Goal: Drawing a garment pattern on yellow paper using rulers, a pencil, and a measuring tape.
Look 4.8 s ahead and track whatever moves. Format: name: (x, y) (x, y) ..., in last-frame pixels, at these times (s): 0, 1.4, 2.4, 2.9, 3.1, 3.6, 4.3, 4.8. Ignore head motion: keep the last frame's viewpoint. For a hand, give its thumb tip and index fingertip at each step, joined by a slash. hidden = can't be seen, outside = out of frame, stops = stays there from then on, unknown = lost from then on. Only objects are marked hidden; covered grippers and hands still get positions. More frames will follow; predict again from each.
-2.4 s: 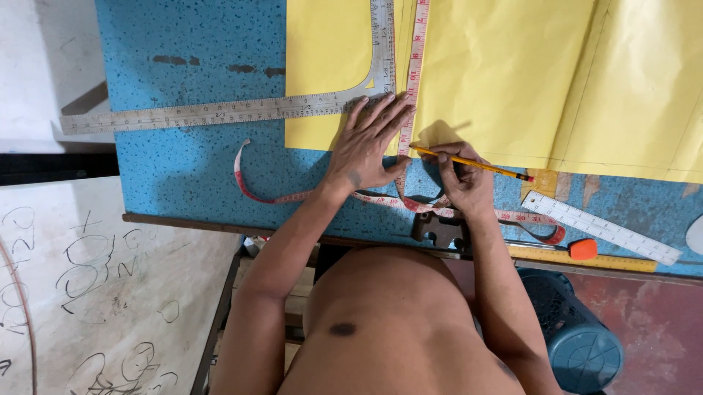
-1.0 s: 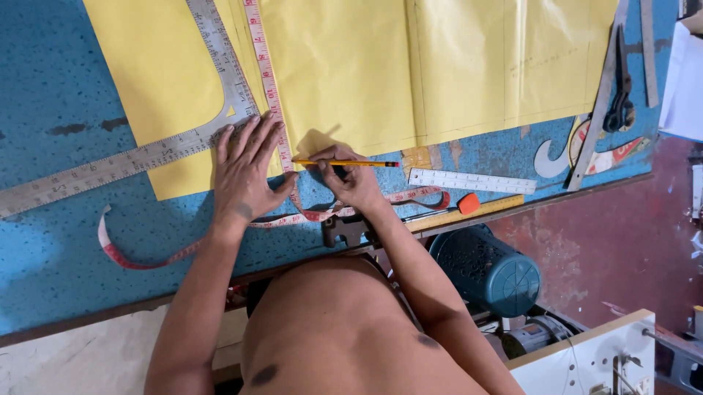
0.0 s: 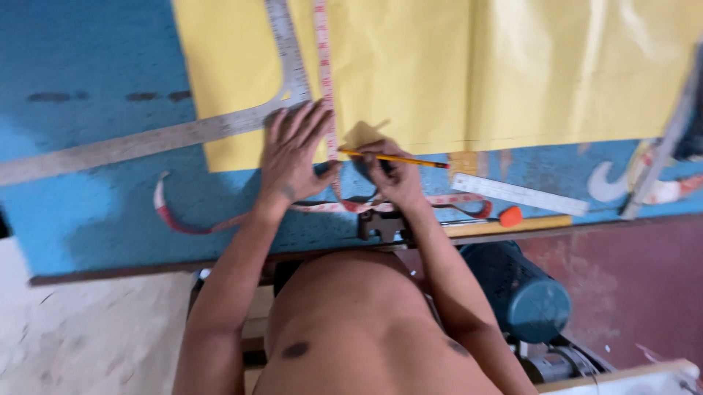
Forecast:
yellow pencil: (393, 158) (397, 159) (393, 163) (396, 166) (394, 164) (423, 56) outside outside
left hand: (339, 166)/(334, 113) (340, 166)/(333, 112) (337, 119)/(332, 77) outside outside outside outside outside
right hand: (368, 152)/(357, 151) (364, 153)/(350, 152) (367, 157)/(357, 152) (368, 159)/(359, 157) (368, 157)/(359, 156) (379, 42)/(370, 41) outside outside

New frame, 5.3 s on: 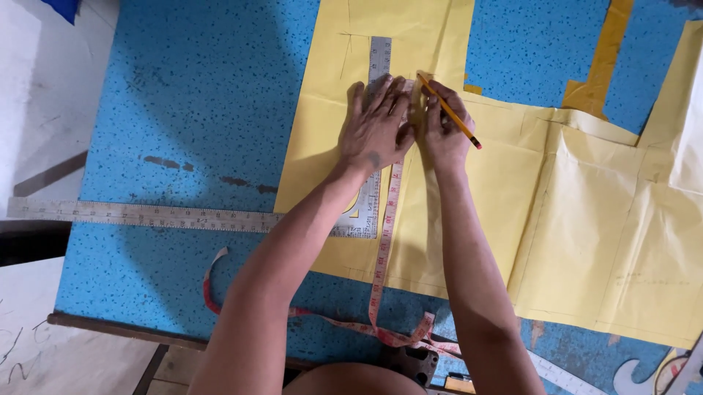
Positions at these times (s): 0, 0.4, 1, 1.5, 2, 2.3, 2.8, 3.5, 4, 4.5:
yellow pencil: (449, 111) (446, 113) (481, 134) outside outside outside (632, 332) (479, 294) (413, 280) (418, 126)
pink and white measuring tape: (375, 305) (374, 305) (375, 303) (359, 298) (342, 323) (333, 318) (323, 307) (283, 350) stops
metal L-square ruler: (269, 223) (269, 223) (269, 223) (269, 223) (305, 220) (298, 216) (279, 151) (280, 158) (280, 158) (270, 155)
long curved metal ruler: (692, 371) (692, 371) (692, 371) (692, 371) (692, 371) outside (643, 262) (484, 209) (349, 212) (350, 205)
left hand: (412, 128)/(410, 96) (411, 131)/(410, 97) (423, 124)/(421, 90) (412, 181)/(414, 163) (331, 203)/(318, 172) (331, 222)/(318, 202) (320, 158)/(303, 142) (337, 290)/(333, 262) (354, 240)/(347, 196) (344, 167)/(337, 124)
right hand: (436, 98)/(430, 84) (433, 94)/(429, 81) (470, 111)/(465, 94) outside outside (688, 331)/outside unknown

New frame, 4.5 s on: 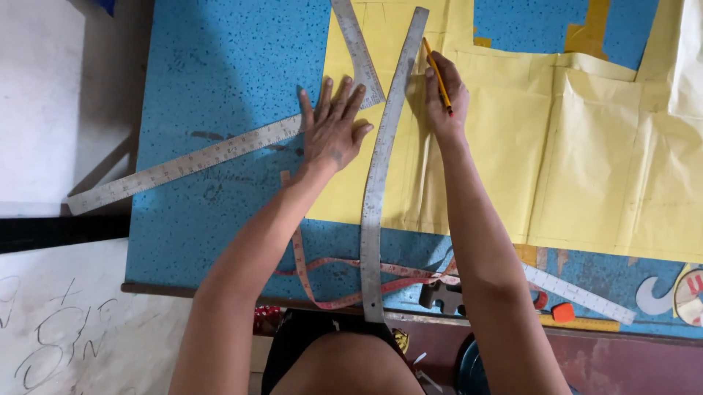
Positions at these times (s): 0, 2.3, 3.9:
metal L-square ruler: (299, 125) (309, 110) (309, 110)
left hand: (374, 123)/(362, 85) (383, 188)/(393, 118) (385, 191)/(393, 122)
right hand: (432, 68)/(431, 55) (458, 98)/(462, 110) unknown

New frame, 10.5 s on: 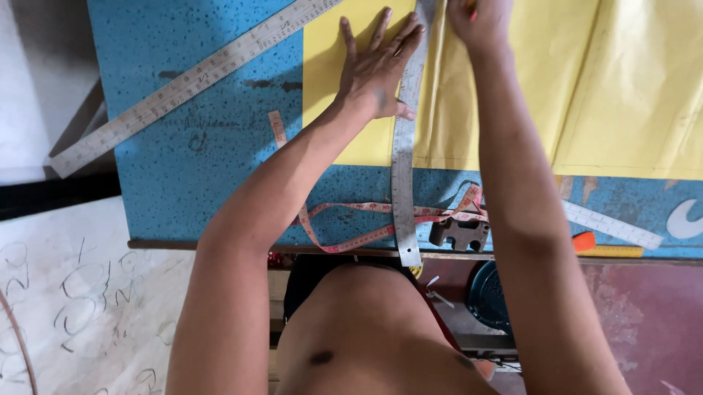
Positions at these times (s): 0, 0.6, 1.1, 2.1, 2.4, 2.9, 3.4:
yellow pencil: hidden (426, 203) (436, 177) outside outside outside outside
long curved metal ruler: (408, 97) (411, 66) (398, 15) (655, 4) outside outside outside
left hand: (412, 119)/(420, 24) (412, 116)/(416, 20) (399, 111)/(383, 52) (582, 11)/outside outside outside outside

